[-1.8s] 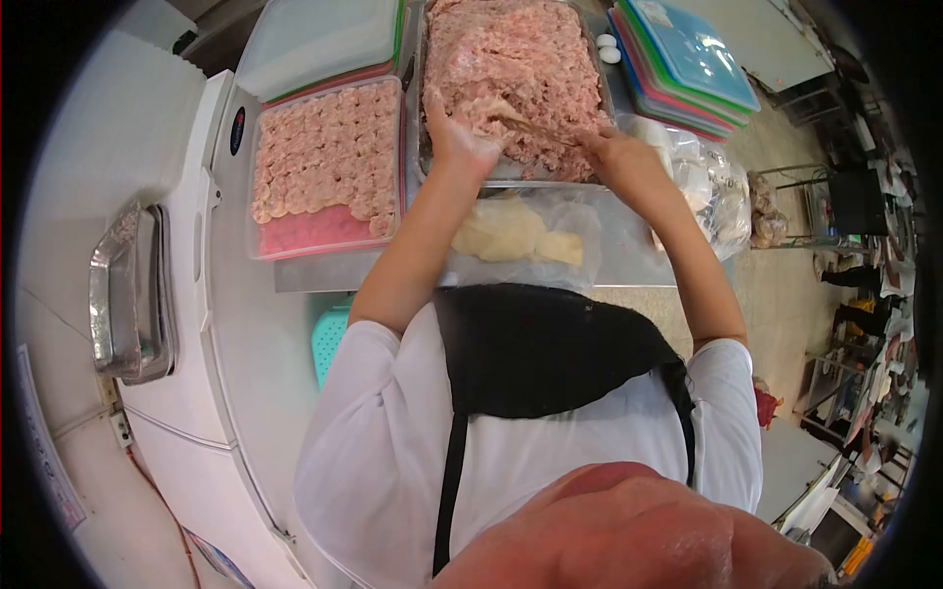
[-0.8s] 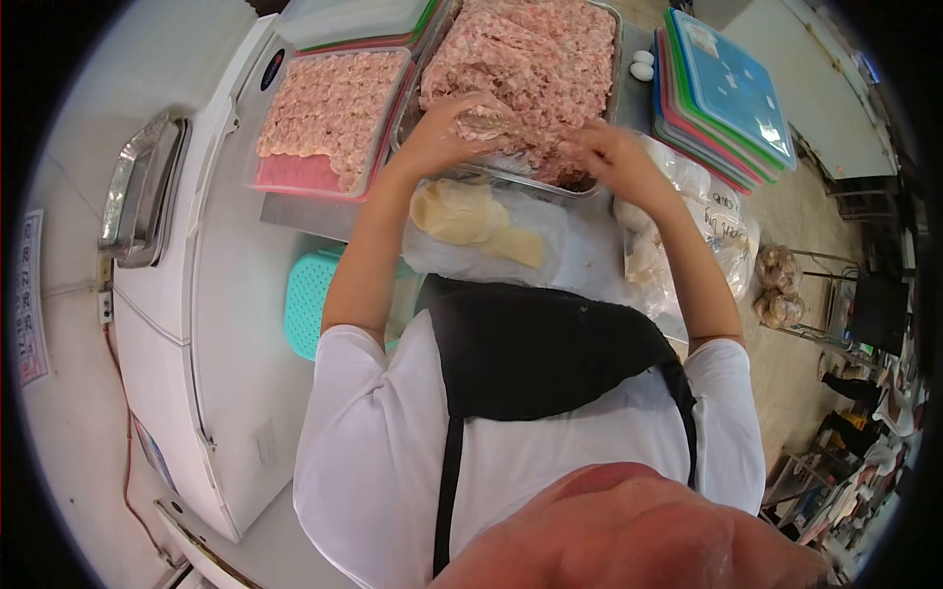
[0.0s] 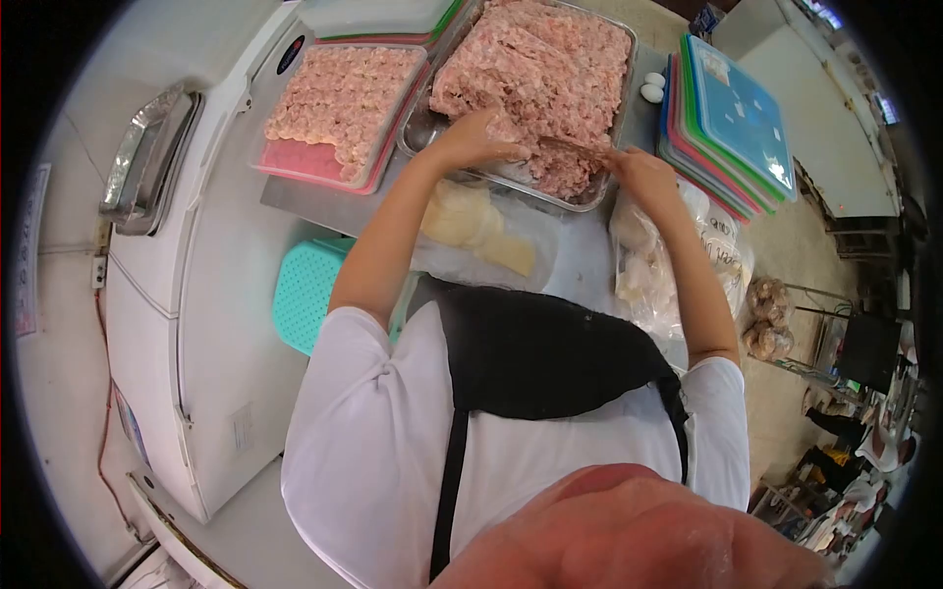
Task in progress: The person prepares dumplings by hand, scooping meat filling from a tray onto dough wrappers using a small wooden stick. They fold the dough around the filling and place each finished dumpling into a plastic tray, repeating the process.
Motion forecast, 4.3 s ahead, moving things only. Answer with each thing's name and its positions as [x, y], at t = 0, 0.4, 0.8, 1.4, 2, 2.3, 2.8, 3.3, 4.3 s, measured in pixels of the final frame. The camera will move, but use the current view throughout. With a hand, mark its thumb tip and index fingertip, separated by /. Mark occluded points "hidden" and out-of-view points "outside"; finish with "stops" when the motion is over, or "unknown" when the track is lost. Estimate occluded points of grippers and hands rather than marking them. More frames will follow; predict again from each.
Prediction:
small flat wooden stick: [570, 147] [506, 155] [388, 127] [433, 173] [506, 180] [567, 153] [572, 148] [584, 169] hidden
round dough wrapper / dumpling: [504, 130] [471, 136] [345, 137] [309, 148] [333, 153] [333, 153] [333, 153] [333, 153] hidden
round dough wrapper / dumpling: hidden hidden hidden hidden hidden hidden [457, 209] [462, 187] [372, 112]
left hand: [514, 147]/[502, 114] [484, 166]/[487, 120] [358, 165]/[363, 129] [307, 160]/[301, 131] [314, 157]/[317, 126] [317, 142]/[318, 110] [431, 193]/[443, 174] [449, 175]/[448, 177] [362, 106]/[372, 98]
right hand: [608, 163]/[608, 153] [543, 176]/[540, 163] [429, 150]/[443, 132] [441, 197]/[459, 186] [515, 198]/[527, 181] [607, 161]/[616, 166] [602, 163]/[604, 166] [604, 181]/[606, 183] [520, 155]/[530, 158]

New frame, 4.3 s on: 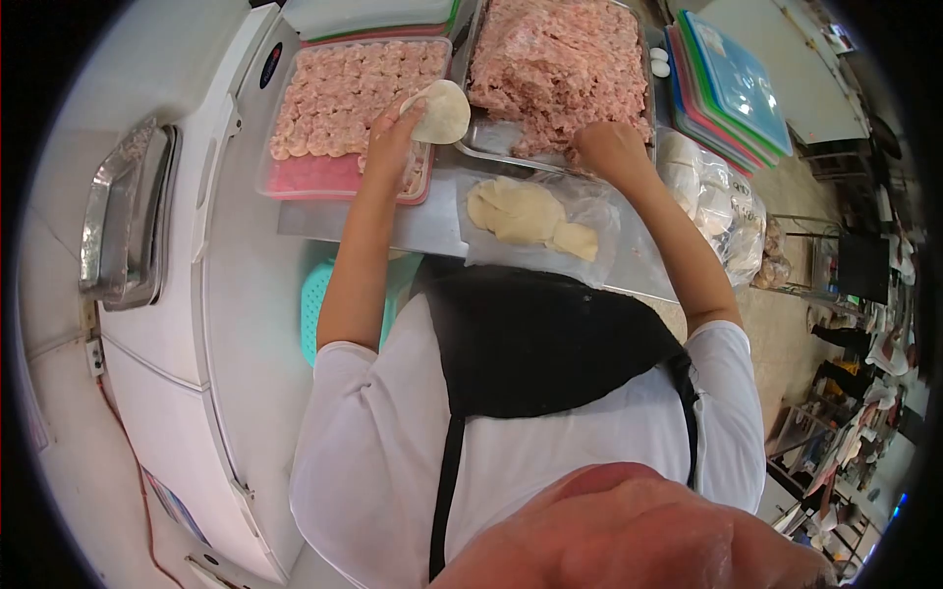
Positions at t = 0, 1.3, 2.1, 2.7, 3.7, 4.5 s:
small flat wooden stick: hidden [589, 118] [628, 109] [612, 138] [523, 168] [635, 148]
round dough wrapper / dumpling: [439, 112] [550, 94] [570, 103] [573, 127] [326, 159] [351, 161]
left hand: [423, 106]/[425, 97] [514, 59]/[537, 55] [598, 122]/[569, 96] [594, 152]/[581, 111] [337, 171]/[319, 140] [339, 154]/[333, 120]
right hand: [585, 147]/[592, 149] [628, 153]/[623, 138] [661, 141]/[652, 121] [657, 159]/[649, 142] [540, 197]/[544, 183] [667, 160]/[671, 164]

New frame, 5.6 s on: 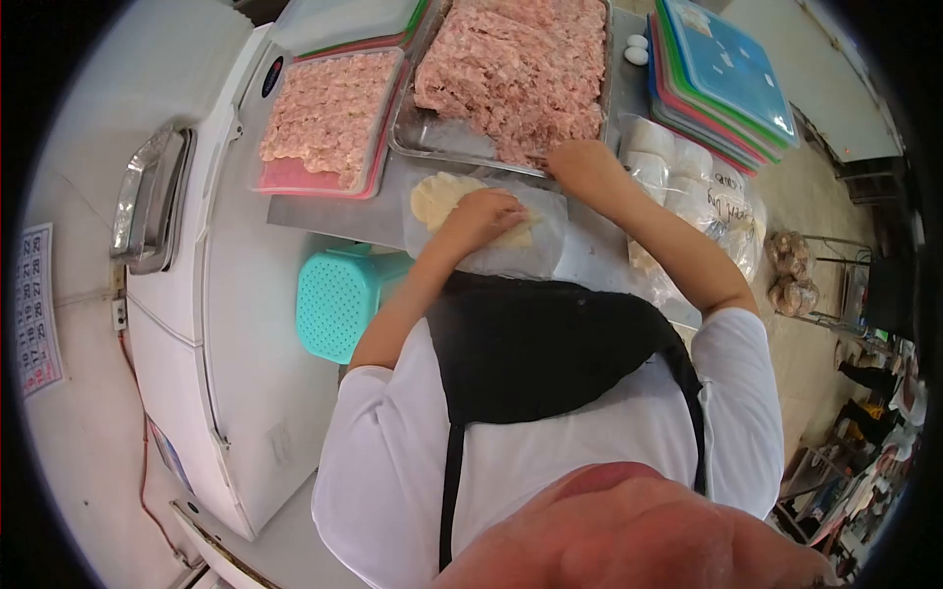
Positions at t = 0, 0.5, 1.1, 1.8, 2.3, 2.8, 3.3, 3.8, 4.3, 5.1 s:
small flat wooden stick: hidden [546, 146] [543, 140] [517, 98] [511, 106] [554, 82] [551, 95] [560, 101] [488, 93] [441, 165]
round dough wrapper / dumpling: [510, 225] [425, 145] [412, 109] [469, 88] [462, 91] [495, 77] [491, 89] [477, 95] [432, 111] [293, 166]
left hand: [519, 217]/[516, 213] [387, 132]/[405, 124] [398, 99]/[400, 89] [433, 61]/[469, 51] [408, 72]/[459, 60] [507, 88]/[484, 34] [514, 108]/[499, 88] [503, 115]/[489, 59] [449, 135]/[440, 92] [297, 173]/[283, 152]
right hand: [560, 168]/[566, 167] [563, 148]/[576, 157] [550, 145]/[565, 157] [520, 107]/[529, 110] [559, 123]/[554, 108] [597, 106]/[596, 109] [591, 113]/[585, 96] [593, 125]/[588, 111] [542, 123]/[541, 101] [448, 182]/[457, 167]

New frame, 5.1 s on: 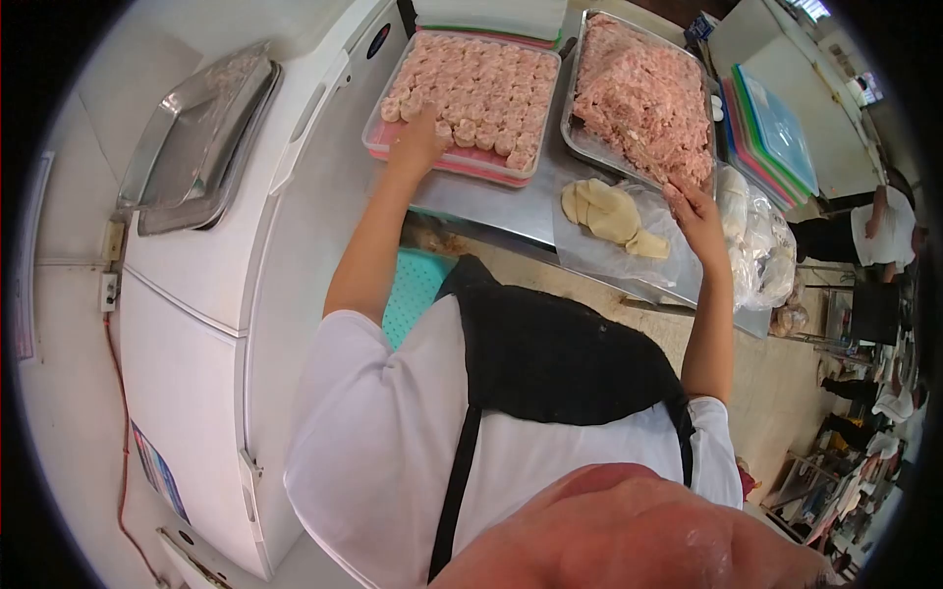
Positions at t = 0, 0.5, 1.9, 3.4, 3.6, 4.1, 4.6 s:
small flat wooden stick: [656, 174] [697, 171] [698, 158] [662, 135] [671, 136] [691, 134] [725, 155]
round dough wrapper / dumpling: hidden hidden [654, 140] [588, 103] [637, 100] [649, 110] [707, 135]
left hand: [445, 140]/[431, 113] [458, 142]/[451, 106] [661, 139]/[654, 133] [576, 91]/[587, 86] [601, 70]/[626, 70] [626, 79]/[652, 89] [723, 156]/[716, 119]
right hand: [668, 189]/[663, 179] [726, 183]/[730, 186] [716, 172]/[717, 174] [677, 145]/[673, 163] [678, 143]/[674, 147] [715, 167]/[712, 154] [748, 174]/[736, 176]

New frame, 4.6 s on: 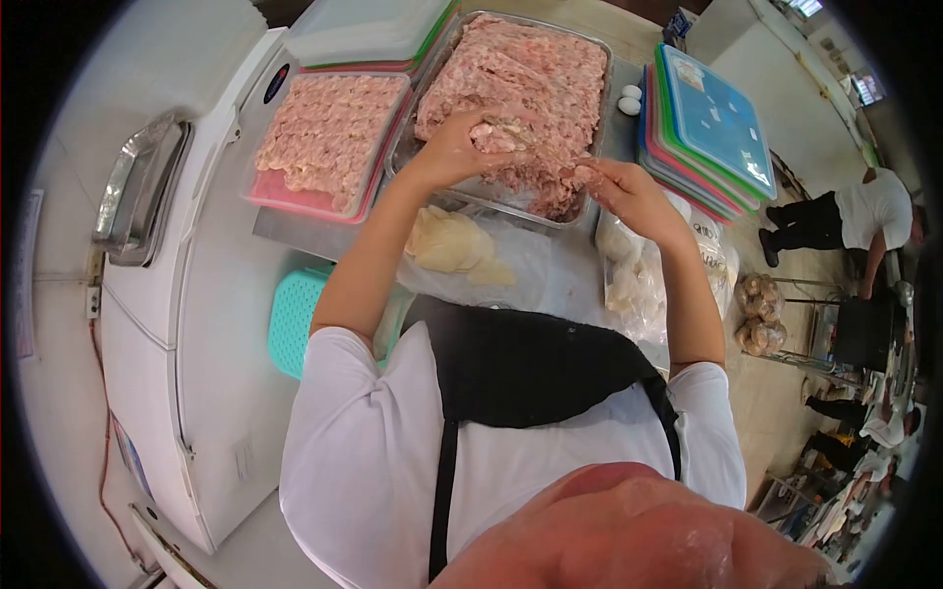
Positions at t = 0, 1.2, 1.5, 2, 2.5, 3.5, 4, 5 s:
small flat wooden stick: [548, 158] [525, 142] [555, 163] [316, 182] [307, 177] [532, 164] [558, 177] hidden
round dough wrapper / dumpling: [497, 138] [480, 132] [435, 131] [309, 168] [247, 171] [281, 173] hidden hidden
left hand: [520, 161]/[519, 113] [494, 152]/[483, 123] [449, 163]/[456, 133] [319, 190]/[323, 154] [256, 189]/[257, 161] [291, 186]/[285, 153] [495, 272]/[501, 262] [448, 228]/[443, 218]
right hand: [582, 178]/[577, 182] [563, 178]/[563, 161] [582, 185]/[591, 178] [341, 202]/[352, 181] [327, 196]/[338, 176] [561, 182]/[575, 179] [576, 183]/[578, 186] [592, 193]/[598, 196]

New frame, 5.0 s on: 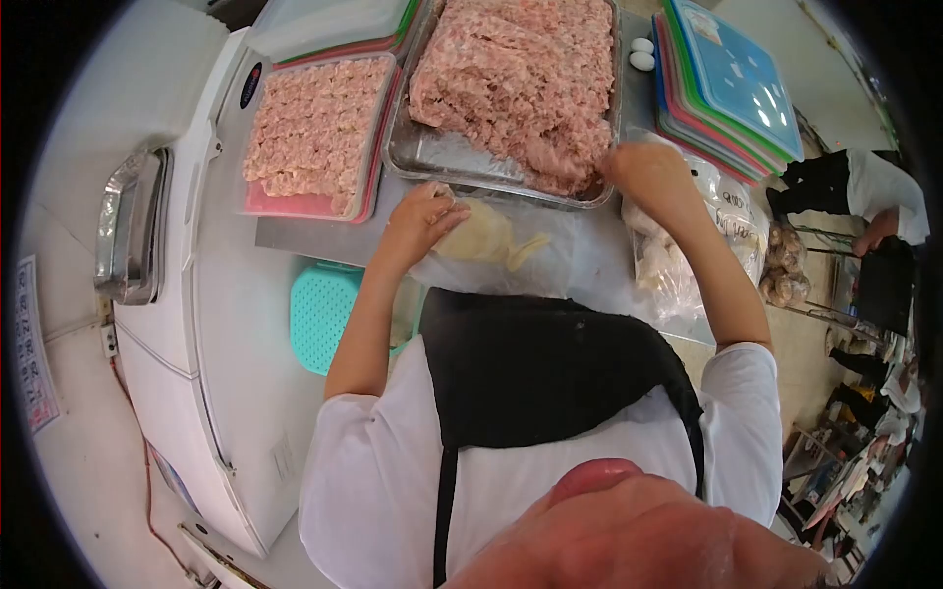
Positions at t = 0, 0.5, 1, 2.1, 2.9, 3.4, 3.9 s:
small flat wooden stick: hidden hidden hidden [549, 188] [528, 198] [517, 157] [509, 143]
round dough wrapper / dumpling: [471, 227] [471, 227] [459, 229] [480, 212] [418, 130] [444, 117] [463, 114]
left hand: [462, 220]/[455, 209] [459, 251]/[461, 230] [454, 228]/[453, 215] [457, 192]/[462, 175] [396, 134]/[407, 115] [397, 102]/[438, 86] [416, 85]/[456, 72]
right hand: [619, 171]/[625, 174] [592, 200]/[596, 202] [596, 180]/[602, 185] [560, 189]/[576, 191] [512, 214]/[528, 219] [538, 172]/[545, 160] [558, 173]/[556, 158]

